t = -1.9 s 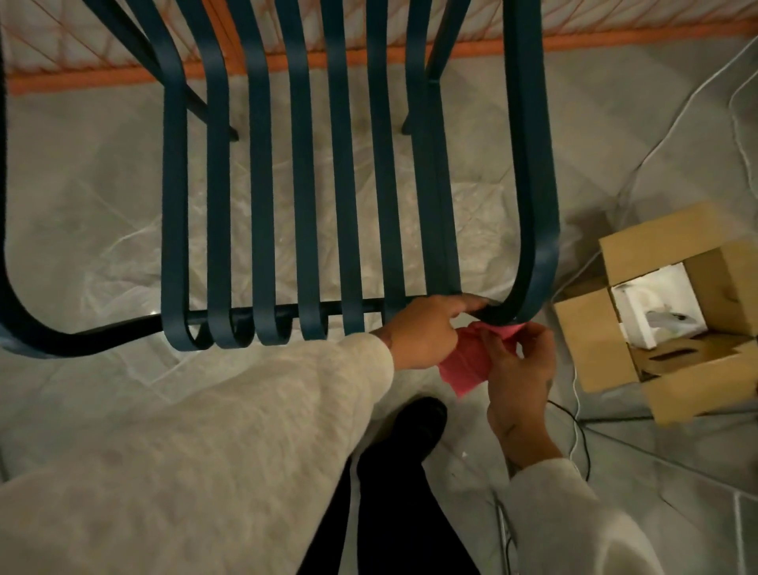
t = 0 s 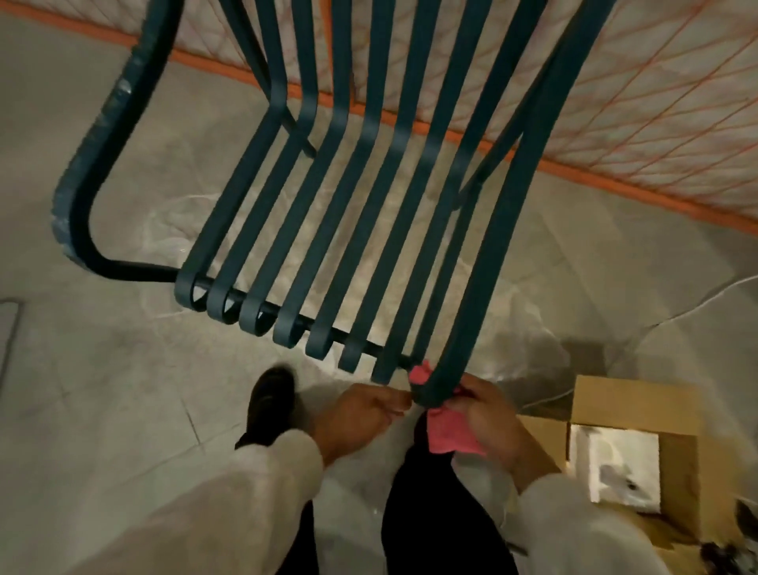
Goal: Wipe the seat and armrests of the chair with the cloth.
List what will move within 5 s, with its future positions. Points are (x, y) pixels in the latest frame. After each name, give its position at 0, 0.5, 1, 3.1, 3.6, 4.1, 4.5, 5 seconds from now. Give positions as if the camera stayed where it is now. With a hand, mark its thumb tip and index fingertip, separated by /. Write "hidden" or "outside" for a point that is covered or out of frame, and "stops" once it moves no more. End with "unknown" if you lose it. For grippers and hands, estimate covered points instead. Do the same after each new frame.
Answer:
pink cloth: (448, 423) hidden hidden hidden hidden (437, 357) (495, 390) (604, 416)
left hand: (393, 416)/(416, 400) (397, 399)/(414, 387) (395, 361)/(387, 336) (414, 294)/(420, 275) (406, 340)/(406, 315) (396, 354)/(402, 333) (406, 396)/(413, 372) (472, 430)/(468, 380)

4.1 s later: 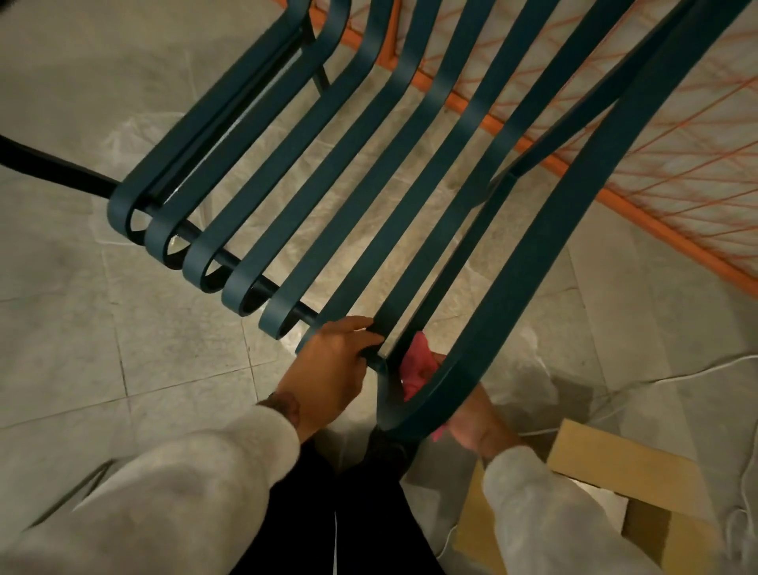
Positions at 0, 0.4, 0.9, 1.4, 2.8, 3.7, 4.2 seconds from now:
pink cloth: (418, 370) (487, 438) outside hidden hidden outside outside
left hand: (369, 357)/(383, 332) (368, 422)/(385, 390) outside/(496, 485) unknown
right hand: (427, 366)/(415, 378) (492, 431)/(481, 397) outside/(714, 482) unknown

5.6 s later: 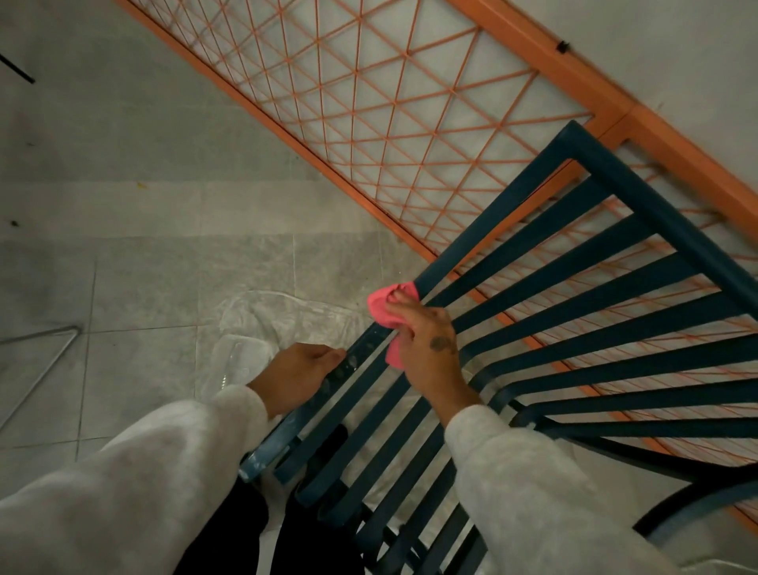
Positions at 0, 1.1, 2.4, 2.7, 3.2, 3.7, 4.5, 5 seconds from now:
pink cloth: (392, 311) (344, 366) (294, 469) (261, 449) (248, 443) (247, 467) (246, 473) (260, 442)
left hand: (341, 346)/(344, 372) (309, 371)/(317, 394) (229, 436)/(249, 448) (235, 432)/(249, 460) (230, 425)/(254, 442) (219, 432)/(248, 446) (205, 425)/(241, 443) (202, 428)/(228, 436)
right hand: (403, 327)/(387, 301) (356, 377)/(340, 350) (305, 450)/(299, 414) (271, 468)/(259, 428) (241, 472)/(234, 447) (250, 476)/(232, 451) (254, 471)/(221, 455) (213, 499)/(218, 485)

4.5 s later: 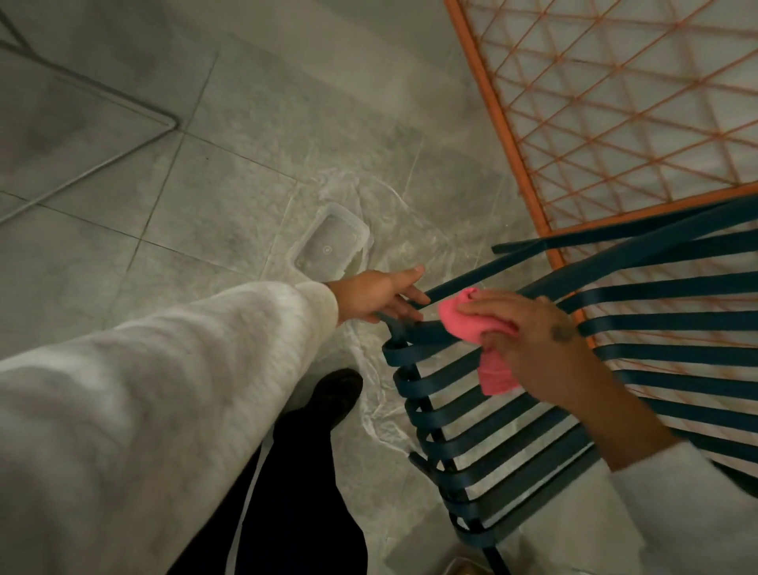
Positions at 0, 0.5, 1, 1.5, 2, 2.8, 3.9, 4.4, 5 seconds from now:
pink cloth: (478, 332) (436, 314) (410, 302) (397, 349) (407, 330) (402, 319) (402, 248) (418, 314) (413, 317)
left hand: (425, 267)/(431, 305) (406, 271)/(406, 294) (332, 311)/(336, 314) (390, 337)/(401, 337) (403, 301)/(408, 303) (416, 302)/(399, 320) (404, 249)/(403, 243) (428, 310)/(428, 316) (426, 317)/(427, 325)
right hand: (483, 335)/(456, 303) (414, 344)/(416, 334) (410, 344)/(398, 323) (385, 333)/(394, 324) (489, 290)/(502, 283) (533, 265)/(565, 250) (382, 297)/(376, 279) (378, 334)/(395, 331) (382, 327)/(396, 319)

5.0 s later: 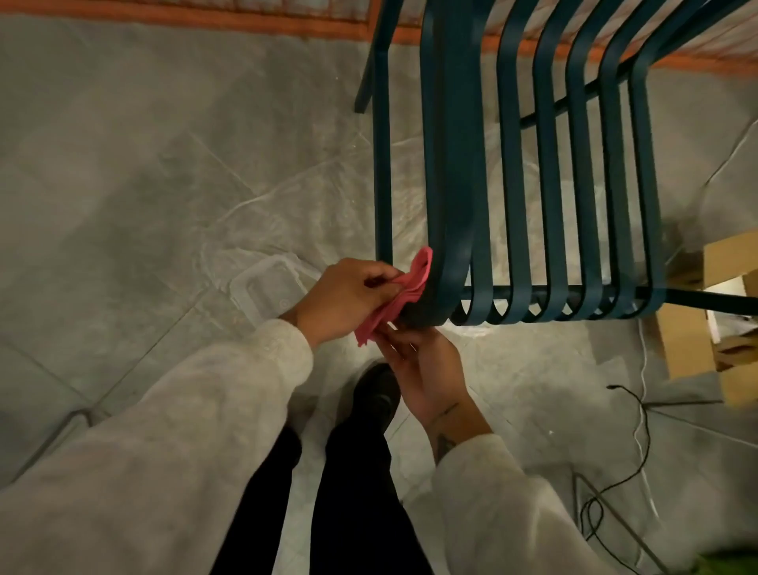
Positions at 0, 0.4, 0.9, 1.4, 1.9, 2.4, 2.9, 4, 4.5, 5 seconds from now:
pink cloth: (398, 296) (398, 289) (412, 300) (462, 130) (492, 217) (479, 200) (450, 179) outside outside outside
left hand: (404, 283)/(414, 283) (391, 283)/(399, 284) (412, 271)/(433, 267) (456, 128)/(458, 108) (486, 230)/(474, 165) (461, 230)/(452, 218) (426, 108)/(430, 89) outside outside outside
right hand: (392, 337)/(391, 311) (410, 349)/(401, 317) (455, 345)/(435, 307) (546, 146)/(531, 110) (524, 198)/(540, 194) (469, 212)/(492, 140) (457, 106)/(462, 58) outside outside outside

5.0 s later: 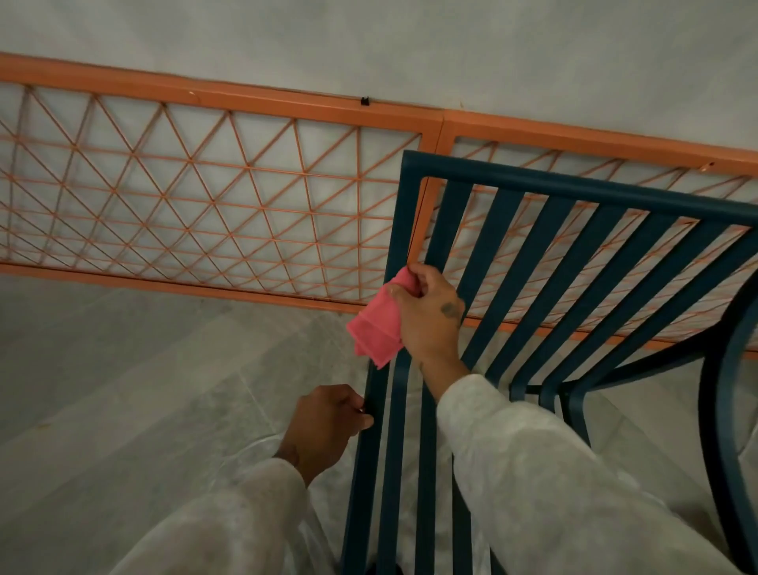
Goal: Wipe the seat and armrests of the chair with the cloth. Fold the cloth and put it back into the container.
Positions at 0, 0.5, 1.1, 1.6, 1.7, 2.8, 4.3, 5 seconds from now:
pink cloth: (381, 320) (426, 286) (507, 179) (619, 187) (525, 171) outside hidden hidden
left hand: (370, 416)/(367, 411) (352, 339)/(361, 331) (397, 181)/(420, 137) (405, 151)/(424, 143) (406, 151)/(426, 144) (587, 184)/(573, 188) unknown
right hand: (393, 281)/(408, 261) (421, 264)/(426, 222) (504, 211)/(492, 177) (601, 226)/(601, 188) (509, 214)/(506, 167) outside unknown

